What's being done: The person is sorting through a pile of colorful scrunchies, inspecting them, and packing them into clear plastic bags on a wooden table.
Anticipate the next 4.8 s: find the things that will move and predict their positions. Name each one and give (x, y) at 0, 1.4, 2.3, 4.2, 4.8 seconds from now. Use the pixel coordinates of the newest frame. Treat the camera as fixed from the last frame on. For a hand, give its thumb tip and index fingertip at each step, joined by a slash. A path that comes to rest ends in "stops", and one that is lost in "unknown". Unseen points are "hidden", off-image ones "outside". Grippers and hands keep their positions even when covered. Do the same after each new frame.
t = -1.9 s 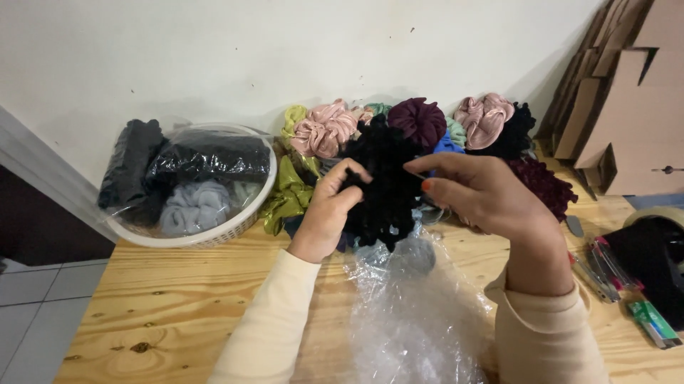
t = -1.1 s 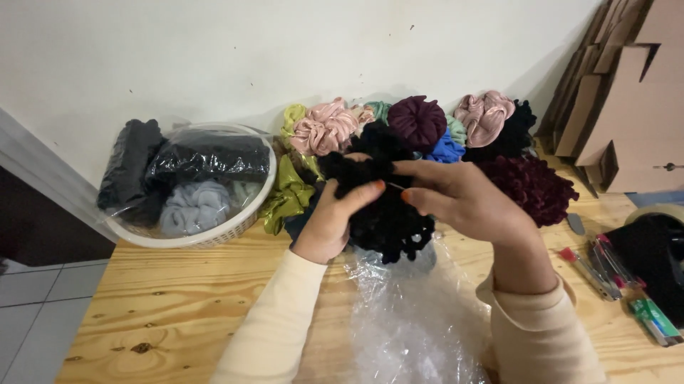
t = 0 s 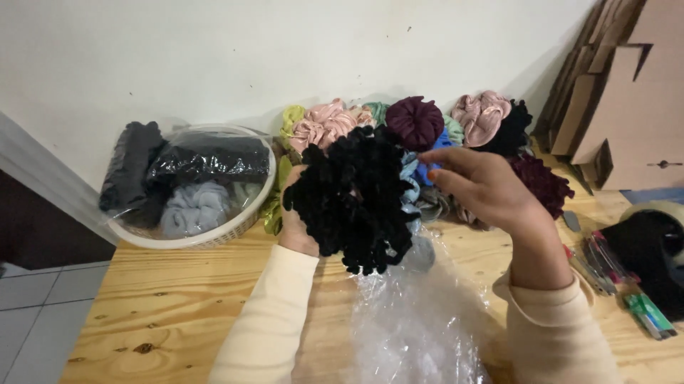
black frilly scrunchie: (353, 199) (394, 218) (517, 160) (665, 164) (470, 202)
clear plastic bag: hidden hidden (423, 336) (373, 157) (373, 166)
left hand: (327, 172)/(329, 181) (323, 161)/(340, 159) (409, 264)/(396, 219) (294, 131)/(292, 136) (301, 146)/(299, 143)
right hand: (435, 177)/(420, 162) (472, 208)/(458, 170) (440, 197)/(442, 108) unknown

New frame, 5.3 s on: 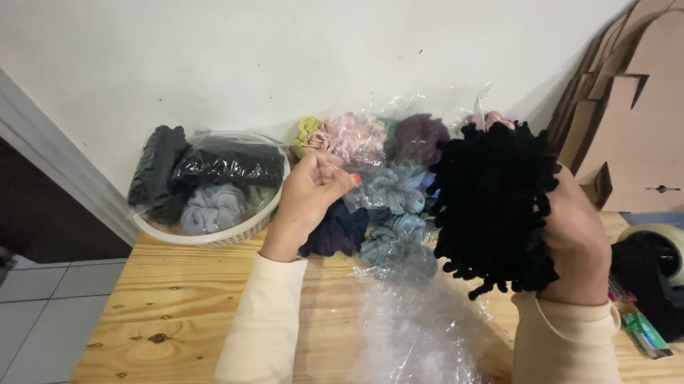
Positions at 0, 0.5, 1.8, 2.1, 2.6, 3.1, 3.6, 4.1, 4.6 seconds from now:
black frilly scrunchie: (494, 206) (498, 204) (467, 229) (513, 255) (461, 252) (462, 255) (457, 245) (421, 213) (431, 226)
clear plastic bag: (404, 155) (412, 151) (389, 189) (386, 198) (390, 158) (398, 167) (417, 170) (376, 155) (374, 168)
left hand: (356, 178)/(338, 166) (343, 171)/(354, 162) (358, 192)/(378, 179) (354, 197)/(384, 158) (415, 234)/(446, 172) (395, 240)/(450, 187) (435, 228)/(467, 203) (376, 201)/(398, 153) (405, 218)/(447, 178)
right hand: (544, 209)/(546, 178) (524, 236)/(525, 205) (482, 210)/(470, 181) (507, 228)/(502, 177) (463, 239)/(465, 165) (468, 221)/(444, 175) (465, 197)/(463, 182) (402, 237)/(420, 161) (438, 199)/(452, 152)

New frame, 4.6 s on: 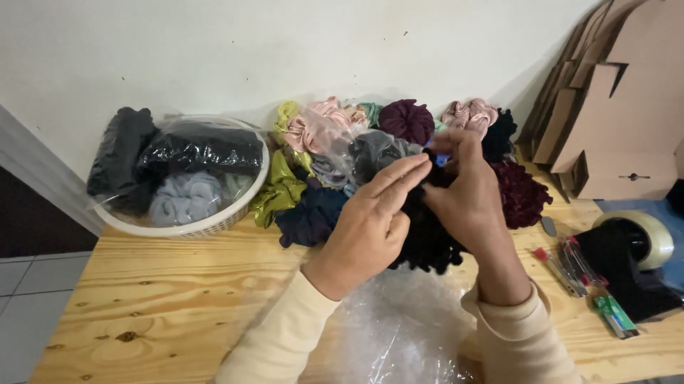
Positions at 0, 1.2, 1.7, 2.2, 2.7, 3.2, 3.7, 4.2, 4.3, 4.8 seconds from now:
black frilly scrunchie: (417, 213) (359, 173) (347, 151) (357, 154) (391, 172) (383, 168) (394, 180) (379, 165) (387, 159) (387, 209)
clear plastic bag: (358, 153) (341, 118) (344, 120) (344, 127) (386, 151) (378, 149) (388, 157) (373, 152) (381, 149) (383, 208)
left hand: (390, 205)/(435, 162) (321, 144)/(342, 134) (371, 159)/(365, 132) (367, 162)/(383, 149) (401, 191)/(406, 176) (392, 163)/(382, 142) (397, 162)/(378, 157) (366, 149)/(355, 128) (288, 151)/(365, 128) (341, 160)/(355, 150)
right hand: (424, 185)/(438, 137) (375, 231)/(414, 135) (382, 199)/(373, 170) (363, 229)/(387, 156) (427, 173)/(411, 151) (415, 179)/(409, 157) (429, 178)/(411, 159) (436, 156)/(425, 154) (452, 147)/(441, 153) (422, 176)/(424, 183)

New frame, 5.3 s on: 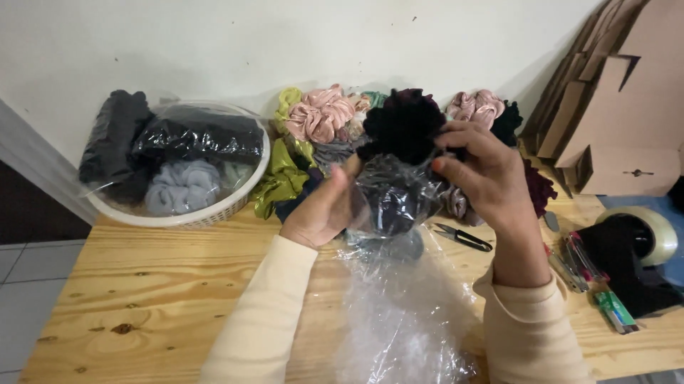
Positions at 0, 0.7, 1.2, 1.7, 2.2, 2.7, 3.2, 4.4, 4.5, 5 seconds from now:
black frilly scrunchie: (398, 162) (397, 182) (401, 188) (399, 185) (397, 183) (405, 209) (389, 207) (377, 221) (376, 222) (388, 221)
clear plastic bag: (393, 197) (397, 214) (400, 218) (394, 219) (393, 212) (409, 226) (388, 225) (374, 233) (372, 232) (387, 232)
left hand: (343, 167)/(374, 147) (397, 194)/(379, 152) (398, 221)/(378, 155) (399, 208)/(377, 164) (401, 205)/(381, 158) (375, 195)/(384, 181) (357, 177)/(366, 170) (384, 178)/(382, 172) (381, 170)/(380, 169) (381, 177)/(384, 151)
right hand: (431, 164)/(438, 144) (420, 166)/(427, 154) (432, 163)/(435, 153) (420, 191)/(417, 185) (428, 165)/(424, 163) (434, 151)/(428, 148) (421, 168)/(417, 164) (409, 189)/(410, 178) (408, 190)/(408, 180) (406, 197)/(409, 191)

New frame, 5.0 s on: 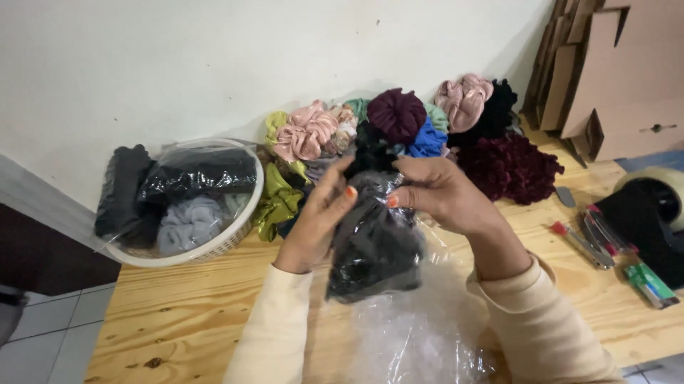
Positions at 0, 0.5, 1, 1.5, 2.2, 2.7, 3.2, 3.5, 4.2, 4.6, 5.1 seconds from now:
black frilly scrunchie: (374, 229) (360, 223) (355, 223) (357, 216) (367, 251) (365, 261) (379, 202) (375, 192) (372, 225) (389, 262) (386, 220)
clear plastic bag: (375, 240) (363, 228) (359, 230) (361, 234) (368, 262) (365, 268) (381, 213) (373, 216) (368, 233) (389, 264) (386, 224)
left hand: (355, 189)/(359, 162) (328, 172)/(342, 168) (317, 163)/(314, 148) (343, 172)/(345, 151) (368, 187)/(371, 189) (347, 170)/(359, 210) (404, 223)/(363, 176) (400, 229)/(368, 170) (386, 238)/(380, 190) (403, 233)/(408, 212) (402, 237)/(384, 184)
right hand: (390, 202)/(392, 196) (374, 188)/(378, 182) (375, 187)/(374, 186) (378, 186)/(378, 169) (380, 193)/(382, 188) (369, 238)/(370, 215) (397, 168)/(404, 158) (400, 188)/(388, 160) (413, 271)/(379, 200) (401, 235)/(404, 231) (397, 229)/(390, 183)

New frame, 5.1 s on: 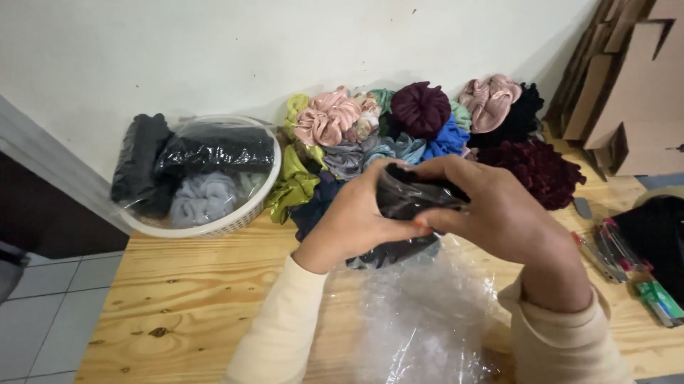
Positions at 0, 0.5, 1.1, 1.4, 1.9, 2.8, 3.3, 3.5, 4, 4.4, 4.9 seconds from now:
black frilly scrunchie: (409, 211) (406, 220) (401, 220) (396, 239) (387, 247) (366, 199) (355, 182) (380, 184) (390, 176) (396, 180) (395, 168)
clear plastic bag: (409, 215) (406, 223) (401, 220) (396, 236) (387, 243) (366, 199) (355, 180) (380, 181) (390, 170) (396, 182) (394, 173)
left hand: (427, 230)/(411, 175) (423, 224)/(412, 158) (417, 211)/(410, 153) (389, 192)/(382, 191) (360, 162)/(373, 190) (321, 142)/(334, 154) (318, 142)/(326, 142) (358, 144)/(359, 127) (399, 186)/(362, 140) (400, 190)/(372, 149) (408, 198)/(371, 149)
right hand: (420, 222)/(416, 174) (407, 238)/(395, 181) (436, 201)/(426, 193) (426, 202)/(420, 188) (432, 221)/(427, 211) (404, 220)/(401, 187) (348, 227)/(373, 128) (353, 208)/(375, 125) (435, 179)/(417, 88) (404, 193)/(412, 99) (415, 173)/(418, 168)

